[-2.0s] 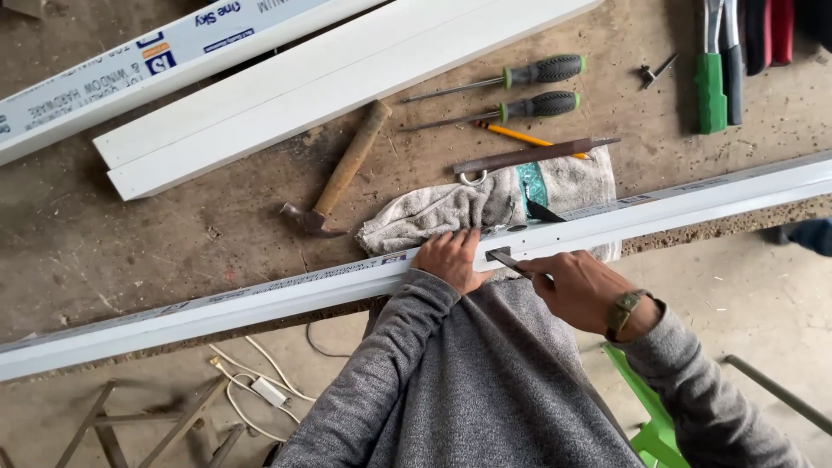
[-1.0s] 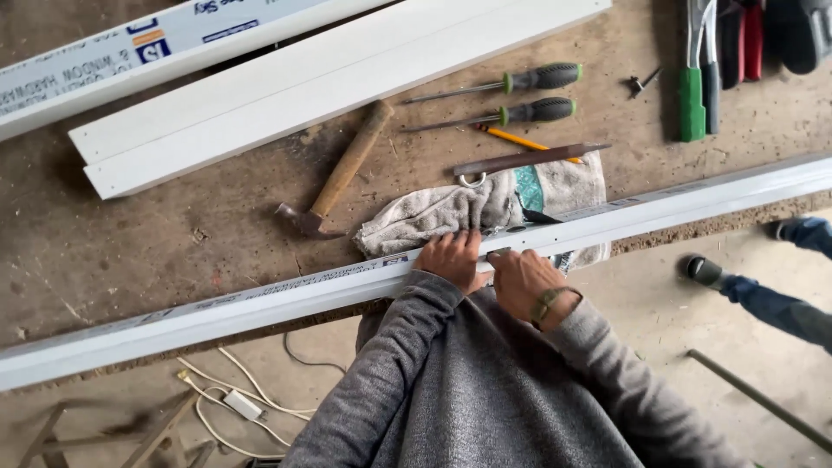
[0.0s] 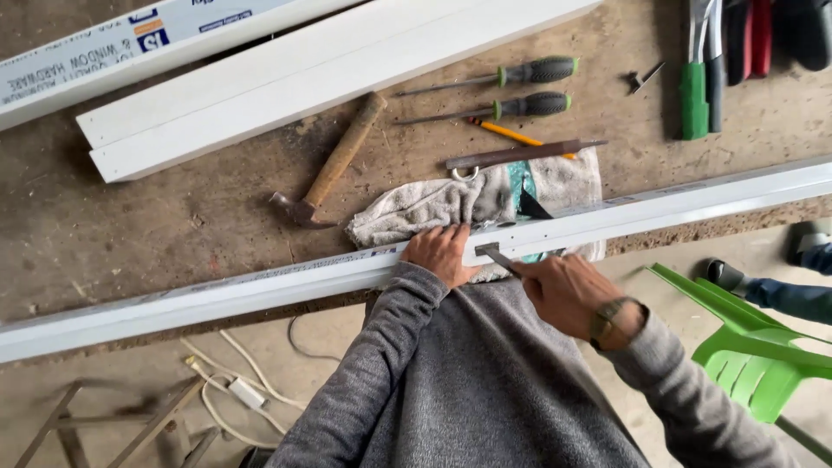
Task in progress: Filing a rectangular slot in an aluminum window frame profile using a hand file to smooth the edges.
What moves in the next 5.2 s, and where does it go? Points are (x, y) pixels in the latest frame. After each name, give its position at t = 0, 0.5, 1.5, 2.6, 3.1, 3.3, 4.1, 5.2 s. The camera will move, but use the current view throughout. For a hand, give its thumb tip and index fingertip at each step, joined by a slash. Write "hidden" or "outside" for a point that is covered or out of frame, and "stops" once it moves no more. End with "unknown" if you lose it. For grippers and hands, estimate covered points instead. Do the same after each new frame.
flat metal hand file: (507, 263) (495, 263) (547, 247) (504, 251) (481, 256) (504, 263) (516, 264) (525, 256)
right hand: (530, 277)/(510, 266) (512, 280)/(497, 270) (579, 266)/(550, 251) (523, 245)/(507, 243) (505, 263)/(490, 258) (521, 270)/(506, 260) (530, 273)/(510, 263) (558, 252)/(535, 250)

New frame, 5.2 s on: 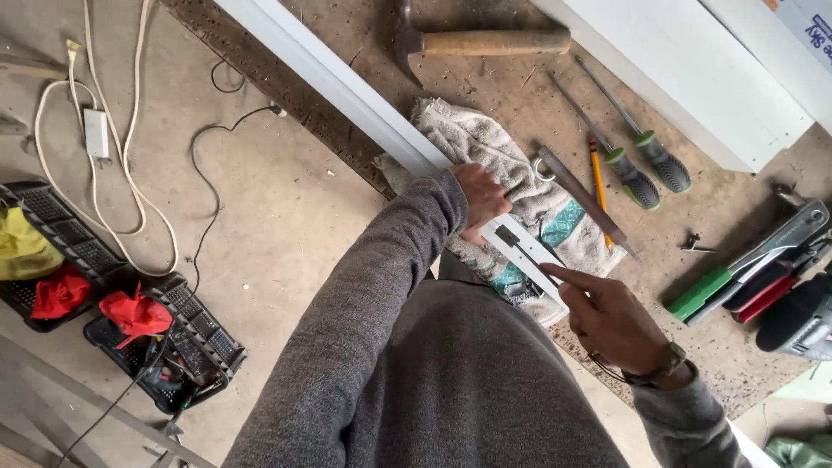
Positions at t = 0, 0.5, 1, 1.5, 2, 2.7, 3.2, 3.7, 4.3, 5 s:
flat metal hand file: (537, 265) (508, 240) (512, 242) (526, 259) (510, 250) (520, 258) (500, 243) (513, 254) (574, 274) (520, 253)
right hand: (569, 285)/(547, 268) (525, 257)/(510, 243) (529, 266)/(516, 254) (537, 271)/(523, 261) (523, 267)/(512, 254) (537, 272)/(527, 259) (511, 258)/(504, 249) (526, 266)/(517, 255) (600, 301)/(577, 271) (534, 271)/(517, 253)

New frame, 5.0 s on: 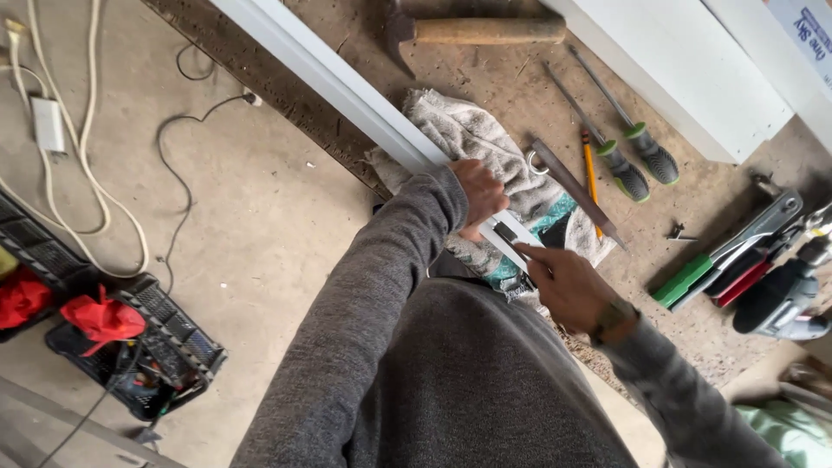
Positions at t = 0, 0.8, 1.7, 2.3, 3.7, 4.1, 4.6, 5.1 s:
flat metal hand file: (520, 251) (498, 236) (497, 237) (503, 237) (511, 244) (655, 305) (684, 327) (685, 292)
left hand: (478, 236)/(484, 207) (480, 238)/(508, 203) (483, 215)/(488, 210) (476, 230)/(487, 211) (482, 242)/(493, 210) (483, 248)/(488, 206) (490, 264)/(517, 220) (485, 283)/(498, 267)
right hand: (535, 270)/(516, 251) (506, 257)/(501, 246) (517, 271)/(511, 257) (509, 254)/(506, 244) (529, 271)/(512, 251) (654, 358)/(646, 311) (679, 371)/(659, 335) (686, 333)/(653, 306)

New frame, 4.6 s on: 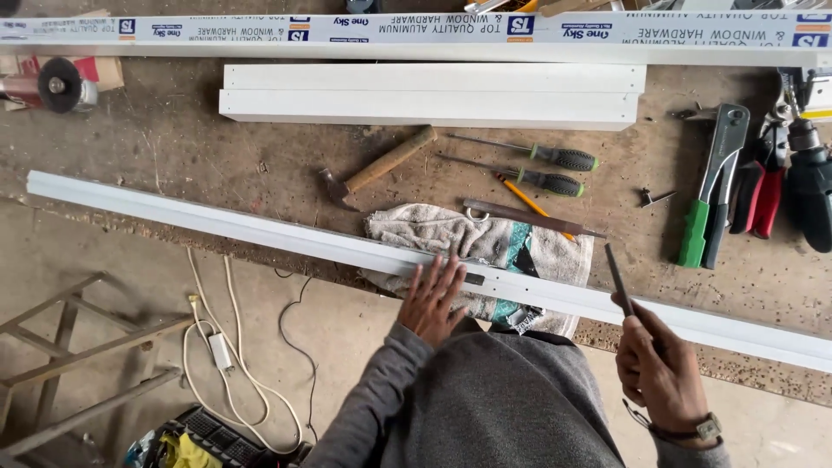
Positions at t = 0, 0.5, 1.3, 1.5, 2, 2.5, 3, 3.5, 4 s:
flat metal hand file: (619, 282) (583, 254) (547, 267) (538, 289) (553, 287) (491, 298) (472, 286) (470, 276) (468, 271)
left hand: (473, 308)/(463, 265) (464, 324)/(467, 307) (429, 263)/(436, 246) (445, 273)/(452, 249) (457, 249)/(458, 243) (439, 247)/(446, 242) (448, 288)/(452, 255) (451, 285)/(453, 256) (453, 278)/(454, 250)
right hand: (629, 322)/(612, 299) (599, 287)/(575, 278) (543, 301)/(551, 275) (533, 321)/(549, 287) (547, 319)/(562, 286) (510, 330)/(505, 302) (487, 304)/(480, 286) (471, 285)/(473, 278) (465, 283)/(467, 273)

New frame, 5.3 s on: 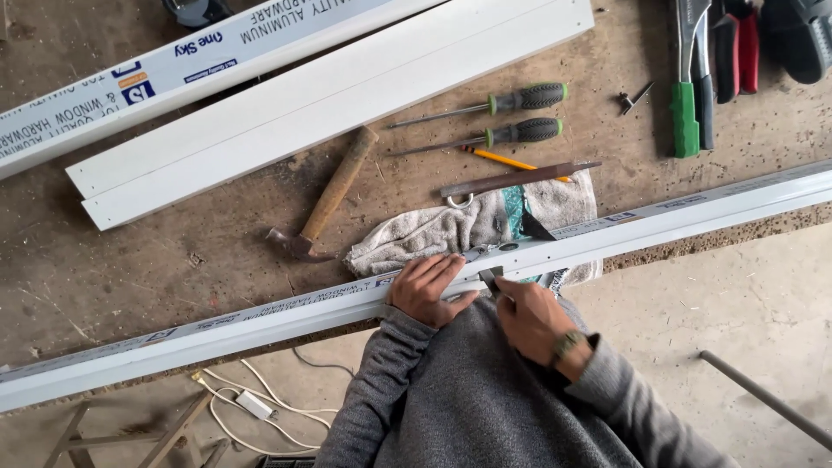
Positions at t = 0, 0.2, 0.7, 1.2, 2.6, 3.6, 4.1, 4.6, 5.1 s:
flat metal hand file: (493, 283) (490, 283) (490, 282) (510, 294) (486, 281) (485, 281) (521, 302) (567, 292) (550, 284)
left hand: (475, 291)/(463, 259) (474, 292)/(462, 260) (473, 291)/(461, 259) (474, 292)/(460, 261) (473, 290)/(460, 261) (471, 290)/(460, 259) (475, 295)/(457, 260) (481, 290)/(458, 259) (470, 267)/(456, 249)
right hand: (495, 306)/(486, 290) (496, 299)/(488, 286) (496, 304)/(487, 289) (532, 320)/(513, 294) (495, 301)/(485, 291) (491, 295)/(483, 289) (546, 329)/(529, 300) (590, 328)/(573, 303) (585, 318)/(562, 286)

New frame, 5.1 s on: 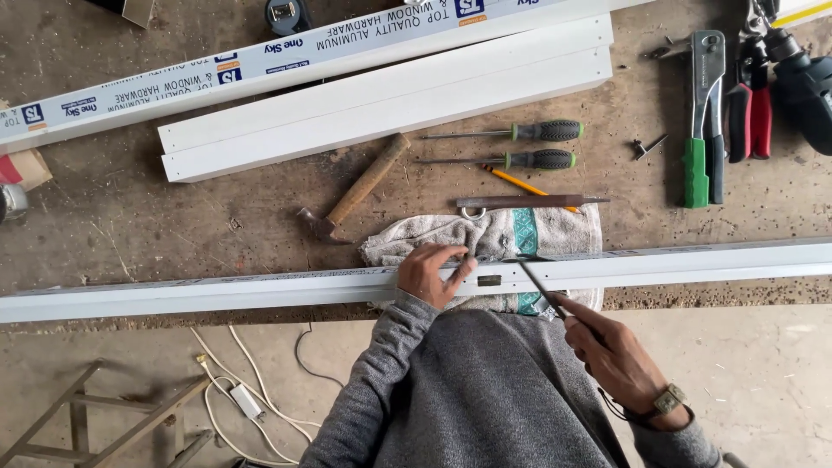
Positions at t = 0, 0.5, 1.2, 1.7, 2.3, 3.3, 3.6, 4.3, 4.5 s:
flat metal hand file: (545, 291) (502, 291) (482, 283) (476, 282) (478, 281) (494, 290) (491, 291) (478, 282) (475, 282)
left hand: (473, 265)/(465, 250) (487, 293)/(477, 260) stops
right hand: (573, 326)/(556, 296) (524, 310)/(509, 297) (501, 303)/(490, 297) (490, 303)/(483, 293) (493, 299)/(485, 289) (506, 302)/(490, 285) (504, 305)/(490, 289) (486, 301)/(475, 284) (482, 299)/(473, 286)

